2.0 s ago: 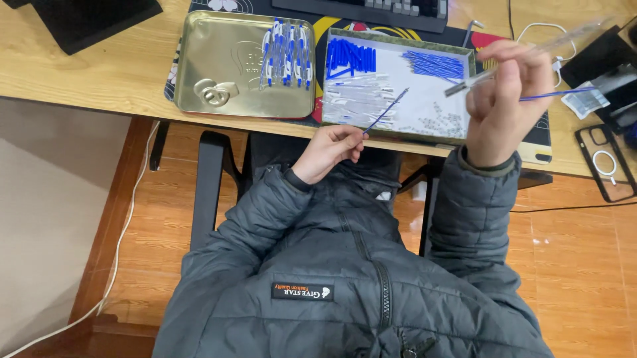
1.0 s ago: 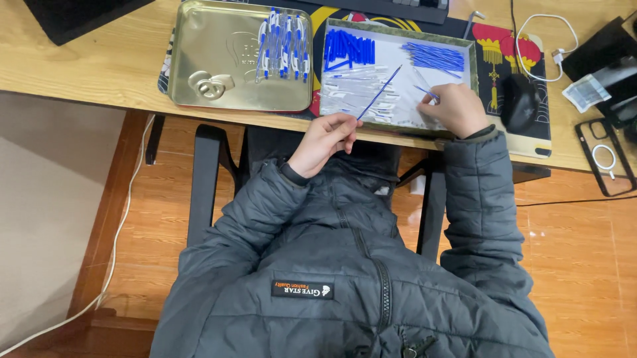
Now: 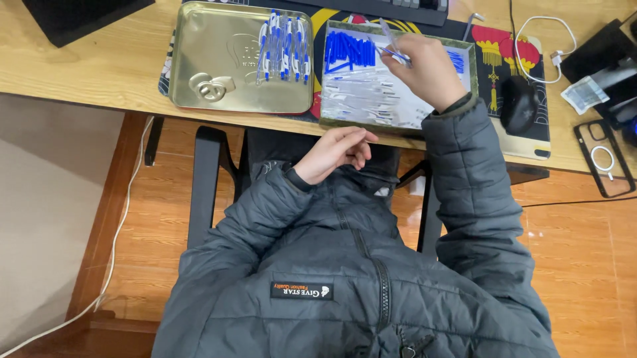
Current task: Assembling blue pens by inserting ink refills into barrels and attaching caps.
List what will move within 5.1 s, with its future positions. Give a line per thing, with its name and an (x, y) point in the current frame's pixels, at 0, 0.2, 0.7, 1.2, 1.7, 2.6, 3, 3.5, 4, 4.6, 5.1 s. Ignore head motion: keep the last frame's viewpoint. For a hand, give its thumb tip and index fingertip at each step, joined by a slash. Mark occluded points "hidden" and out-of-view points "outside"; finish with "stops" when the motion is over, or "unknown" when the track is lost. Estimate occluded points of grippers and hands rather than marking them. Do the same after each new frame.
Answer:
blue ink refill: (398, 57) (395, 61) (389, 70) (383, 79) (372, 92) (417, 84) (414, 98) (411, 133) (420, 121) (382, 138) (381, 151)
clear pen barrel: (390, 40) (414, 40) (418, 40) (363, 73) hidden hidden hidden hidden hidden hidden hidden
blue ink refill: (391, 53) (416, 51) hidden hidden hidden hidden hidden hidden hidden hidden hidden
clear pen with white clip: (262, 52) (262, 52) (262, 52) (262, 52) (262, 52) (263, 43) (252, 40) (381, 136) (363, 124) (352, 120) (351, 119)
left hand: (363, 132)/(376, 142) (361, 132)/(374, 142) (361, 133)/(373, 142) (361, 131)/(373, 143) (361, 131)/(372, 142) (269, 58)/(268, 54) (250, 61)/(248, 47) (368, 147)/(376, 133) (353, 125)/(365, 127) (351, 118)/(352, 107) (353, 118)/(351, 106)
right hand: (383, 55)/(391, 57) (419, 55)/(431, 60) (418, 59)/(434, 59) (373, 91)/(370, 74) (360, 106)/(360, 95) (406, 86)/(400, 89) (403, 100)/(395, 103) (386, 132)/(386, 122) (414, 118)/(399, 120) (373, 134)/(370, 125) (367, 135)/(363, 123)

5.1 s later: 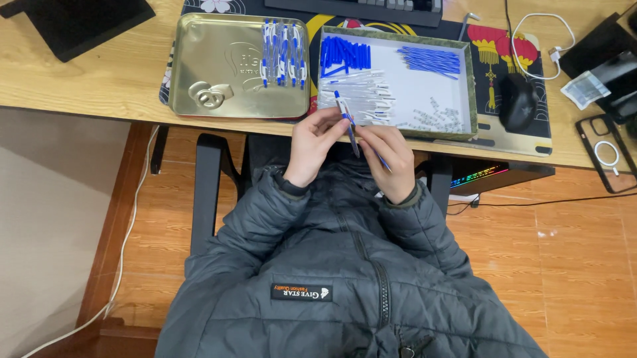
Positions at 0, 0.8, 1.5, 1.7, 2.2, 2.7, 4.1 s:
blue ink refill: (376, 153) (406, 129) (411, 139) (419, 143) (461, 147) (422, 45) hidden
clear pen with white clip: (347, 122) (358, 135) (360, 141) (364, 142) (366, 141) (367, 138) (323, 125)
blue pen plunger: hidden hidden (381, 132) (385, 135) (415, 132) hidden hidden
left hand: (349, 122)/(346, 109) (365, 142)/(362, 128) (367, 148)/(363, 134) (369, 149)/(366, 135) (369, 150)/(369, 140) (369, 147)/(369, 142) (325, 115)/(314, 85)
right hand: (362, 138)/(357, 126) (412, 122)/(391, 117) (376, 134)/(376, 126) (380, 136)/(381, 129) (428, 129)/(424, 124) (394, 40)/(385, 43) (344, 147)/(340, 148)

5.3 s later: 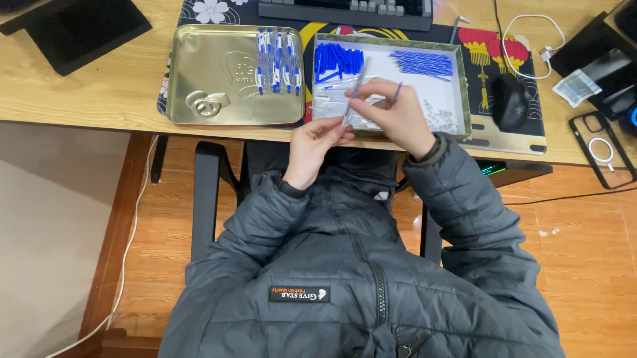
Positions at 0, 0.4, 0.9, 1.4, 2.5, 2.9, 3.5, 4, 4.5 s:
blue ink refill: (396, 94) (458, 67) (422, 92) (446, 82) hidden hidden (381, 76) (371, 113) (367, 114)
clear pen with white clip: (354, 92) (409, 47) (386, 64) (427, 73) (380, 41) (413, 44) (374, 62) (343, 106) hidden
blue ink refill: (347, 116) (369, 120) (364, 119) (363, 114) (397, 55) hidden hidden hidden hidden
left hand: (343, 129)/(344, 119) (362, 147)/(364, 140) (357, 143)/(359, 134) (357, 139)/(361, 134) (351, 137)/(355, 121) (351, 137)/(359, 127) (351, 136)/(360, 130) (309, 111)/(313, 94) (336, 122)/(329, 93)
right hand: (352, 103)/(349, 98) (401, 57)/(403, 52) (372, 95)/(366, 91) (431, 92)/(451, 97) (393, 60)/(398, 51) (423, 57)/(434, 66) (374, 75)/(374, 67) (370, 114)/(361, 104) (360, 120)/(359, 100)

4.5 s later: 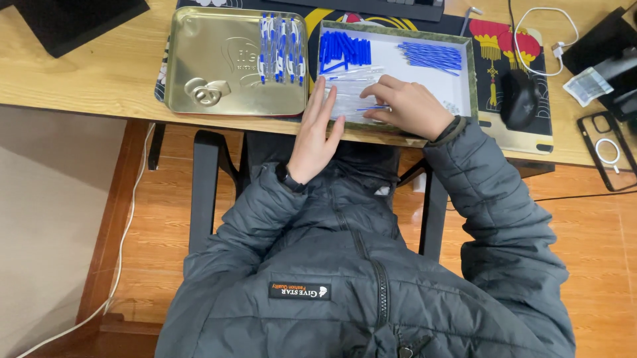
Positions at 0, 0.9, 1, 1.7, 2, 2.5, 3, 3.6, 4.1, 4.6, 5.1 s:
blue ink refill: (373, 108) (386, 106) (393, 106) (412, 120) (413, 127) (414, 146) (416, 150) hidden hidden (397, 148) (398, 135)
clear pen with white clip: (262, 50) (262, 50) (262, 50) (251, 58) (244, 63) (237, 59) (373, 147) (357, 138) (369, 148) (365, 147) (362, 145)
left hand: (341, 117)/(335, 86) (241, 83)/(230, 67) (227, 88)/(215, 78) (277, 87)/(276, 72) (263, 86)/(259, 84) (230, 83)/(229, 65) (355, 146)/(369, 132) (364, 145)/(369, 143) (363, 153)/(373, 140) (364, 153)/(370, 142) (362, 150)/(367, 137)
right hand: (366, 115)/(366, 94) (375, 112)/(372, 103) (384, 106)/(379, 102) (393, 117)/(389, 119) (394, 122)/(390, 125) (396, 139)/(388, 142) (394, 144)/(390, 134) (363, 162)/(358, 156) (386, 144)/(382, 146) (382, 147)/(378, 144) (390, 142)/(380, 136)

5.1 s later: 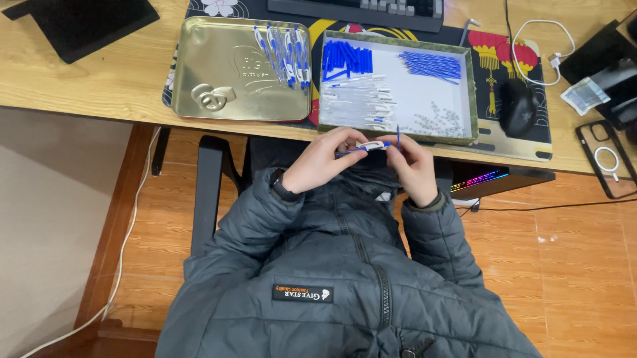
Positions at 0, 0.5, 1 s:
blue ink refill: (398, 139) (404, 147) (387, 158)
clear pen with white clip: (362, 148) (361, 142) (354, 136)
left hand: (363, 153)/(367, 140) (362, 144)/(365, 134) (354, 131)/(353, 119)
right hand: (390, 146)/(381, 140) (403, 139)/(388, 141) (379, 152)/(374, 141)

